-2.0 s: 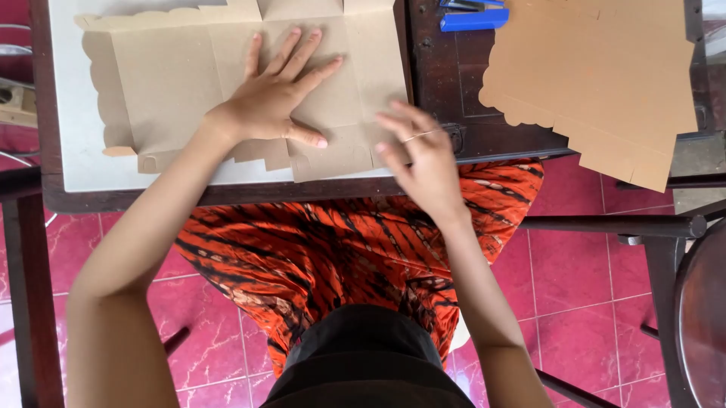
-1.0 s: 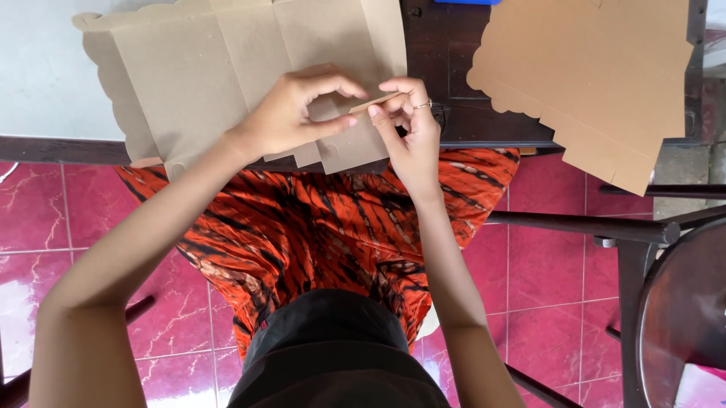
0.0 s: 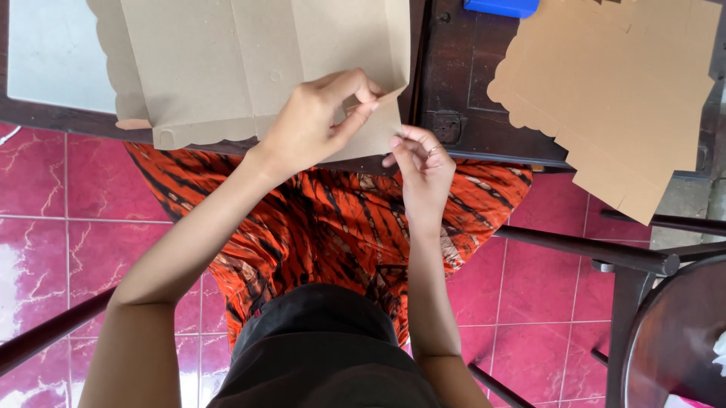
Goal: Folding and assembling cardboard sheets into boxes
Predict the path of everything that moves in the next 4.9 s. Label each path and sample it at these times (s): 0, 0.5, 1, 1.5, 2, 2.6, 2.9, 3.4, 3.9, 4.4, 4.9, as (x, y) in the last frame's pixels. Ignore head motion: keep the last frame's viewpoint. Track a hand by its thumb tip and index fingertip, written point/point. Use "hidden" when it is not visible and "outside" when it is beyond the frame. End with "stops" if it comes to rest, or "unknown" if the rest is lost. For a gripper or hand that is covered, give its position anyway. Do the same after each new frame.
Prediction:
brown cardboard box blank with scalloped edge: (261, 57) (268, 58) (283, 68) (286, 72) (276, 73) (261, 84) (264, 85) (263, 88) (262, 91) stops
left hand: (374, 104)/(360, 115) (373, 101)/(369, 108) (363, 103)/(379, 93) (369, 119)/(397, 112) (363, 123)/(391, 115) (372, 106)/(377, 110) (370, 112)/(378, 114) (369, 115)/(374, 117) (379, 120)/(384, 116) (381, 117)/(385, 107) (383, 119)/(388, 108)
right hand: (393, 140)/(397, 129) (397, 142)/(397, 128) (404, 146)/(411, 133) (403, 135)/(404, 138) (399, 133)/(398, 144) (391, 129)/(394, 141) (391, 128)/(393, 138) (389, 130)/(391, 140) (393, 124)/(394, 132) (392, 119)/(395, 128) (392, 117)/(392, 125)

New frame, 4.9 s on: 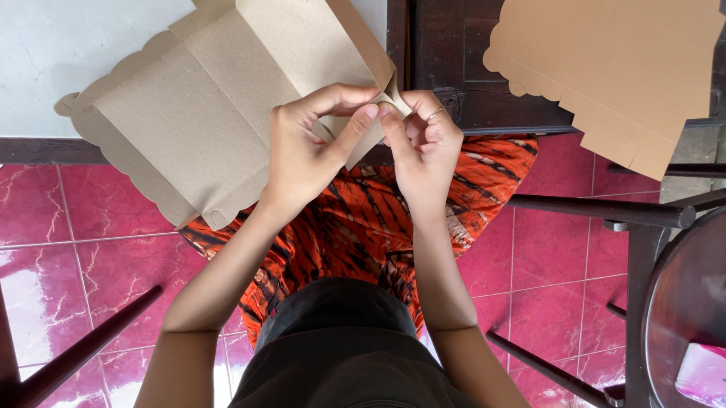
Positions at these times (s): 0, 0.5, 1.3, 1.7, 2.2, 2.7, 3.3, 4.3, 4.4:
brown cardboard box blank with scalloped edge: (238, 96) (233, 100) (205, 98) (208, 105) (214, 115) (196, 97) (205, 101) (281, 74) (273, 71)
left hand: (376, 109)/(380, 96) (377, 111)/(380, 96) (352, 91)/(366, 78) (363, 113)/(381, 78) (348, 121)/(378, 100) (347, 143)/(365, 114) (328, 143)/(337, 127) (321, 119)/(315, 124) (325, 117)/(326, 120)
right hand: (385, 105)/(386, 112) (381, 106)/(384, 114) (373, 111)/(362, 138) (378, 102)/(358, 134) (378, 105)/(360, 130) (380, 98)/(401, 57) (344, 123)/(348, 113) (373, 120)/(381, 133) (379, 113)/(378, 107)

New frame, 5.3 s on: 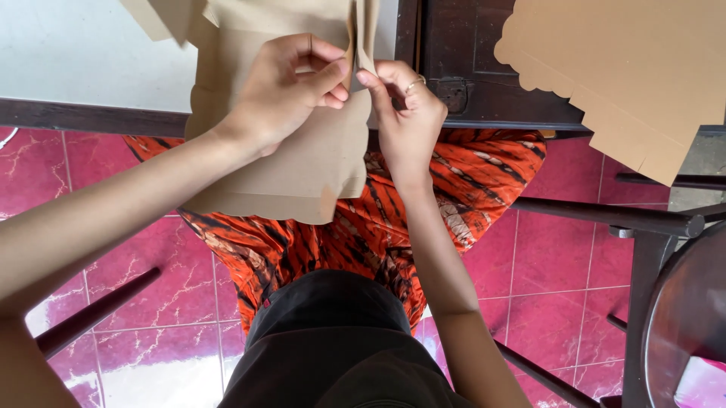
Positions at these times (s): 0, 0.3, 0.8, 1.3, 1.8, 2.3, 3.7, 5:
brown cardboard box blank with scalloped edge: (278, 79) (279, 75) (279, 73) (279, 73) (284, 67) (273, 67) (263, 66) (279, 53)
left hand: (349, 64)/(345, 66) (348, 66)/(344, 66) (349, 66)/(345, 62) (343, 68)/(341, 69) (348, 65)/(348, 67) (335, 63)/(334, 63) (331, 71)/(329, 72) (346, 72)/(343, 57)
right hand: (364, 74)/(364, 75) (369, 67)/(370, 73) (368, 63)/(366, 66) (366, 69)/(360, 62) (367, 68)/(361, 60) (355, 64)/(350, 60) (342, 72)/(351, 85) (367, 76)/(374, 93)

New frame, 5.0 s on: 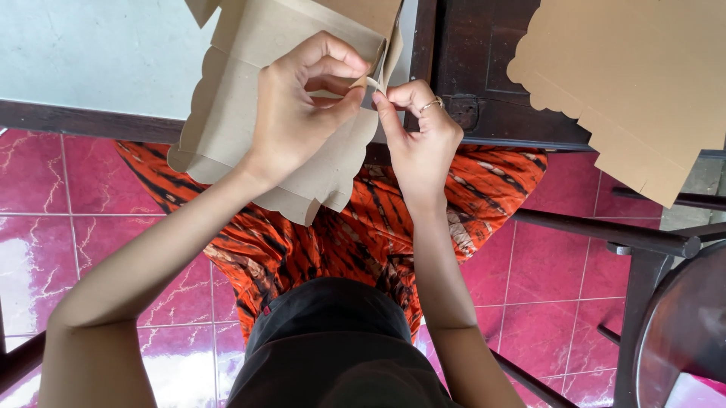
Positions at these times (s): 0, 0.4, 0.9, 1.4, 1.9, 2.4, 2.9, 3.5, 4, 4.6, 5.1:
brown cardboard box blank with scalloped edge: (295, 68) (287, 65) (273, 46) (264, 46) (296, 33) outside (372, 17) (379, 15) (373, 11) (353, 11) (363, 1)
left hand: (361, 89)/(360, 75) (355, 93)/(354, 77) (343, 78)/(309, 48) (352, 91)/(341, 51) (328, 99)/(362, 75) (304, 65)/(370, 32) (309, 36)/(322, 40) (361, 72)/(353, 81) (368, 51)/(357, 65) (370, 48)/(357, 64) (379, 56)/(369, 79)
right hand: (381, 93)/(388, 110) (364, 99)/(369, 110) (367, 132)/(354, 74) (352, 127)/(349, 76) (404, 95)/(473, 20) (391, 120)/(427, 45) (461, 99)/(464, 68) (423, 113)/(467, 72) (399, 109)/(403, 125) (382, 111)/(387, 123) (375, 106)/(376, 120)

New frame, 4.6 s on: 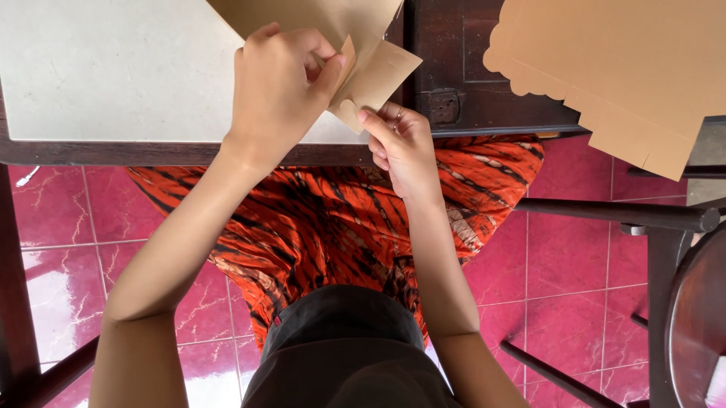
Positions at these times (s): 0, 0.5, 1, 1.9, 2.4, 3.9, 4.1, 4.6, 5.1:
brown cardboard box blank with scalloped edge: (318, 23) (325, 12) (321, 14) (317, 10) outside outside outside outside outside
left hand: (338, 55)/(328, 72) (346, 61)/(340, 84) (342, 66)/(340, 80) (336, 91)/(317, 106) (333, 94)/(350, 93) (312, 111)/(328, 83) (314, 117)/(328, 83) (306, 136)/(332, 96) (309, 121)/(318, 93)
right hand: (359, 114)/(366, 124) (350, 109)/(354, 122) (350, 109)/(356, 127) (354, 99)/(356, 110) (342, 100)/(354, 112) (324, 106)/(322, 137) (321, 106)/(319, 143) (317, 113)/(319, 149) (329, 112)/(318, 129)

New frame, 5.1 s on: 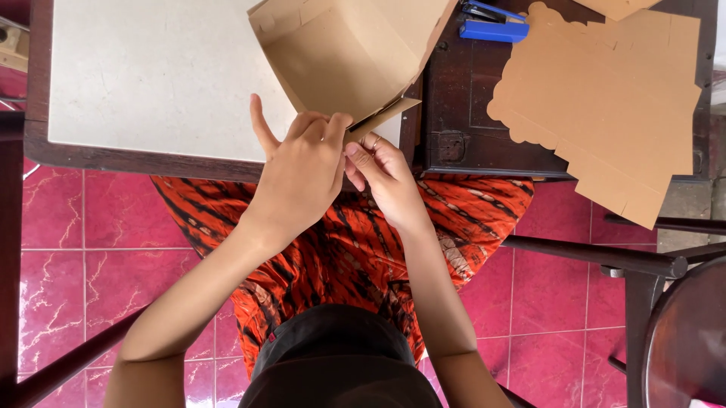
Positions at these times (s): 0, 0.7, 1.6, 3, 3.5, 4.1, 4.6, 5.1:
brown cardboard box blank with scalloped edge: (346, 48) (349, 57) (347, 61) (331, 48) (313, 69) (308, 74) (320, 96) (308, 80)
left hand: (332, 150)/(344, 127) (350, 151)/(347, 123) (357, 156)/(356, 141) (382, 68)/(375, 74) (354, 72)/(358, 79) (369, 66)/(345, 71) (362, 108)/(371, 99) (369, 102)/(363, 118)
right hand: (353, 144)/(340, 158) (368, 142)/(356, 148) (365, 138)/(371, 169) (372, 109)/(392, 102) (380, 120)/(371, 122) (384, 127)/(383, 136) (394, 154)/(392, 153) (387, 125)/(383, 127)

